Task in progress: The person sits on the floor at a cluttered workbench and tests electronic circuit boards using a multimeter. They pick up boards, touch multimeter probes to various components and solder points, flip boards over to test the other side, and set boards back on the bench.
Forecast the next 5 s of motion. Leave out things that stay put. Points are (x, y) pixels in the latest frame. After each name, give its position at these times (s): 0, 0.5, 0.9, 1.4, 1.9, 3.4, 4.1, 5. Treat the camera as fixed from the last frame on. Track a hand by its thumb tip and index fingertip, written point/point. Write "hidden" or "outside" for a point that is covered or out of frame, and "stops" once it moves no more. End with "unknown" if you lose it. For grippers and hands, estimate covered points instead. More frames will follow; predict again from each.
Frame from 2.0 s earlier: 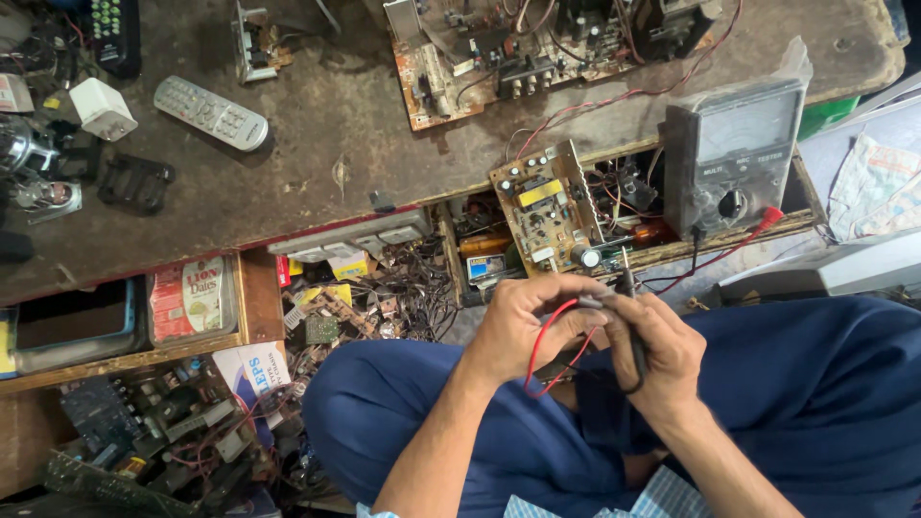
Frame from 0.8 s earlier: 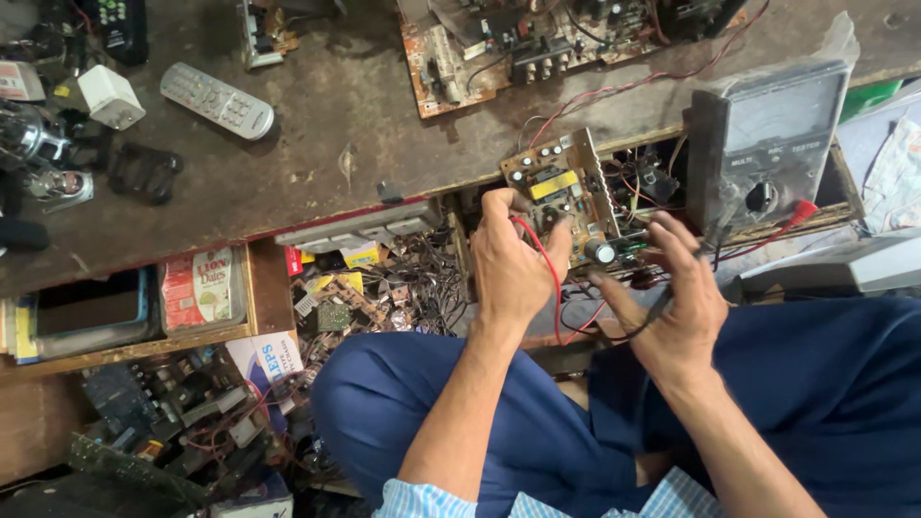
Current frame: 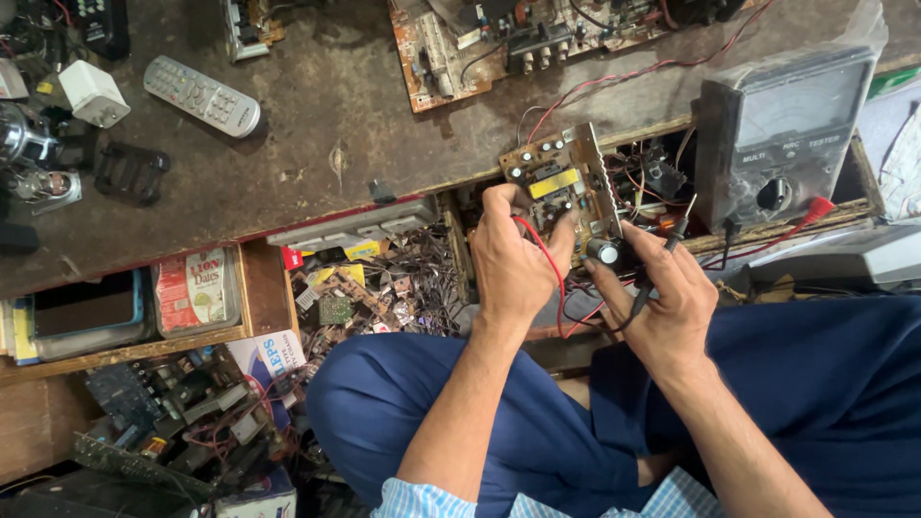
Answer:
multimeter probe with red lead: (518, 217) (496, 256) (521, 237) (533, 227) (529, 222) (571, 227) (569, 225) (562, 221)
black multimeter probe: (661, 259) (707, 285) (689, 313) (642, 308) (640, 302) (609, 277) (607, 269) (607, 290)
left hand: (573, 215)/(523, 193) (512, 254)/(530, 229) (541, 235)/(528, 224) (543, 231)/(545, 202) (538, 231)/(531, 204) (574, 237)/(570, 213) (568, 234)/(571, 212) (569, 228)/(563, 209)
right hand: (596, 266)/(628, 223) (631, 284)/(674, 235) (692, 347)/(683, 280) (623, 303)/(635, 281) (624, 296)/(634, 285) (601, 290)/(610, 281) (602, 291)/(612, 282) (600, 313)/(610, 303)

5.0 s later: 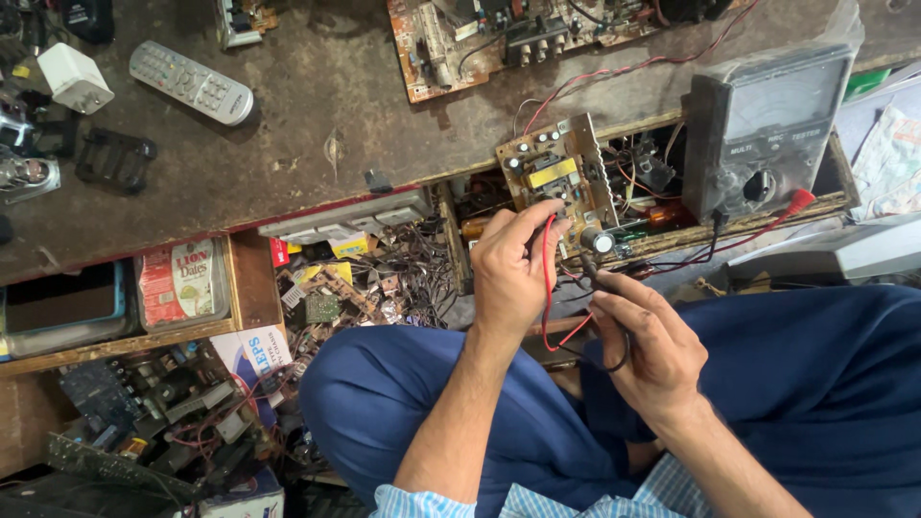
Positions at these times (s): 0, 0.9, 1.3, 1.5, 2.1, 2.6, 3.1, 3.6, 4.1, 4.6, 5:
black multimeter probe: (599, 281) (587, 271) (584, 273) (585, 269) (583, 272) (583, 271) (583, 268) (622, 292) (617, 292) (607, 281) (602, 274)
right hand: (592, 303)/(603, 293) (581, 293)/(583, 279) (579, 303)/(573, 282) (580, 298)/(577, 279) (576, 300)/(576, 277) (578, 298)/(579, 283) (579, 291)/(583, 279) (634, 312)/(648, 310) (610, 307)/(637, 311) (602, 296)/(618, 299) (598, 288)/(609, 289)

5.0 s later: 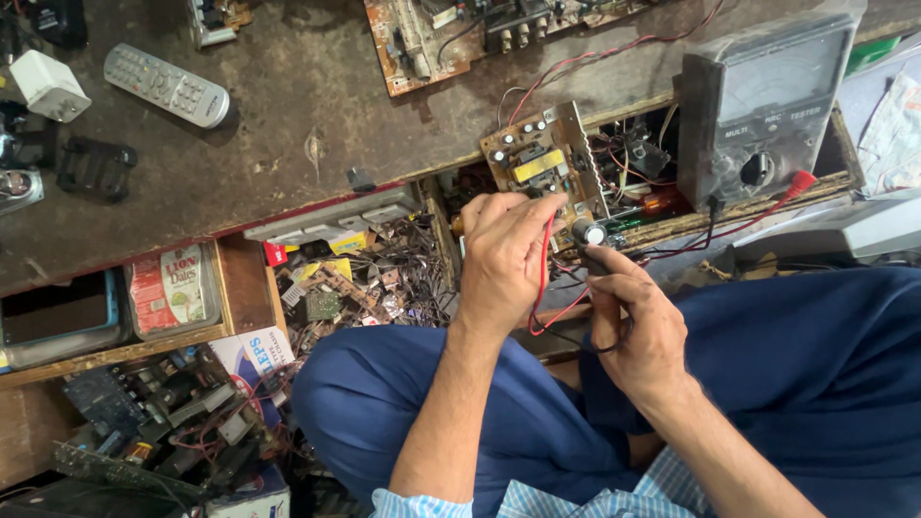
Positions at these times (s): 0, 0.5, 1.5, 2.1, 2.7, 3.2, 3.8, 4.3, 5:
multimeter probe with red lead: (554, 213) (555, 214) (567, 230) (571, 237) (554, 230) (551, 224) (549, 221) (542, 221) (552, 218)
black multimeter probe: (596, 265) (593, 265) (602, 293) (597, 291) (590, 281) (583, 273) (580, 270) (607, 294) (599, 286)
left hand: (557, 222)/(561, 196) (554, 222)/(561, 197) (562, 234)/(575, 208) (560, 236)/(582, 213) (550, 229)/(564, 203) (549, 222)/(560, 200) (549, 219)/(559, 199) (548, 227)/(550, 201) (552, 225)/(557, 200)
right hand: (593, 279)/(603, 280) (592, 279)/(603, 288) (601, 308)/(610, 312) (594, 306)/(607, 311) (586, 297)/(599, 300) (581, 291)/(591, 293) (577, 283)/(590, 290) (602, 309)/(613, 313) (597, 301)/(610, 304)

